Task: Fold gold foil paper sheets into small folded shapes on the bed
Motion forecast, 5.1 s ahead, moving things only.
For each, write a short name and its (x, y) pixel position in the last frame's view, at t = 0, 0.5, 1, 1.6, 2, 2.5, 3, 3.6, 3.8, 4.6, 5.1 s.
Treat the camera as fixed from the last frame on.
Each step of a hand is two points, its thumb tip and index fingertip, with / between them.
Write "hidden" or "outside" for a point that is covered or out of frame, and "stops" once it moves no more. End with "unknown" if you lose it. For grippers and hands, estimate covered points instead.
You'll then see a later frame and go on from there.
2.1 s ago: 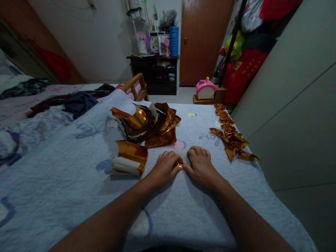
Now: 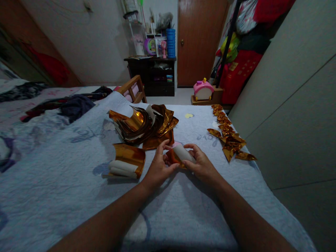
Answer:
gold foil paper sheet with white backing: (180, 156) (182, 165) (182, 169) (182, 171) stops
left hand: (180, 164)/(169, 141) (179, 161)/(177, 148) (178, 165)/(180, 160) (177, 166)/(182, 163) stops
right hand: (183, 162)/(182, 149) (186, 156)/(186, 147) (187, 160)/(186, 158) (184, 160)/(183, 160) (186, 160)/(184, 161) (184, 159)/(182, 160) (186, 160)/(183, 163) (184, 160)/(181, 162) (184, 160)/(181, 162) (185, 161)/(183, 164) (185, 162)/(183, 166)

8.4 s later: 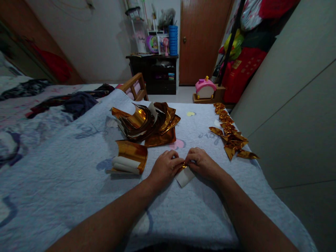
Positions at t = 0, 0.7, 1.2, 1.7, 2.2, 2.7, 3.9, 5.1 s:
left hand: (183, 164)/(185, 163) (183, 164)/(185, 163) (183, 165)/(185, 163) (185, 169)/(186, 166) (184, 169)/(185, 167) (183, 169)/(185, 168) (182, 165)/(184, 161) (181, 161)/(178, 165)
right hand: (188, 163)/(185, 166) (186, 163)/(185, 166) (188, 164)/(183, 168) (191, 160)/(187, 162) (187, 158)/(185, 152) (189, 159)/(184, 146) (188, 162)/(189, 164) (182, 161)/(186, 168)

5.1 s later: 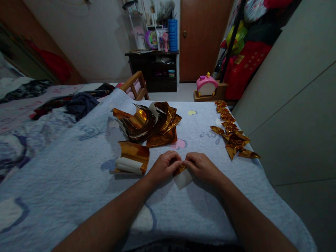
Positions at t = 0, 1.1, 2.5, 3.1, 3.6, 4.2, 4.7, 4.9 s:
gold foil paper sheet with white backing: (183, 174) (181, 169) (183, 158) (180, 159) (181, 164) stops
left hand: (182, 161)/(180, 165) (181, 158)/(178, 164) (180, 156)/(182, 149) (180, 156)/(178, 146) (179, 161)/(183, 157) (180, 162)/(183, 158) (181, 169)/(185, 158) (181, 168)/(186, 158)
right hand: (184, 161)/(187, 168) (187, 161)/(191, 168) (190, 161)/(184, 141) (189, 163)/(179, 156) (190, 171)/(179, 164) (190, 173)/(178, 170) (184, 170)/(182, 171) (184, 167)/(184, 170)

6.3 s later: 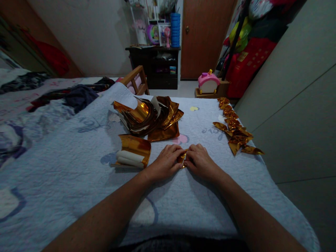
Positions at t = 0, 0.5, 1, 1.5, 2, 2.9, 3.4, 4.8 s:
right hand: (185, 161)/(186, 162) (185, 160)/(186, 163) (186, 159)/(186, 160) (184, 161)/(183, 158) (193, 161)/(189, 148) (195, 151)/(193, 154) (193, 154)/(191, 155) (191, 154)/(191, 158)

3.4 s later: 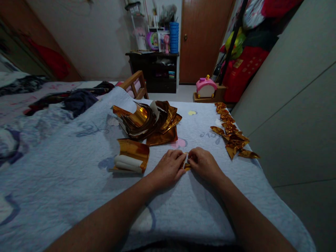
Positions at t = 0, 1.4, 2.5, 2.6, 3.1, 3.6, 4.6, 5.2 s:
left hand: (185, 171)/(189, 157) (185, 170)/(189, 158) (184, 171)/(188, 157) (184, 170)/(189, 157) (185, 171)/(190, 162) stops

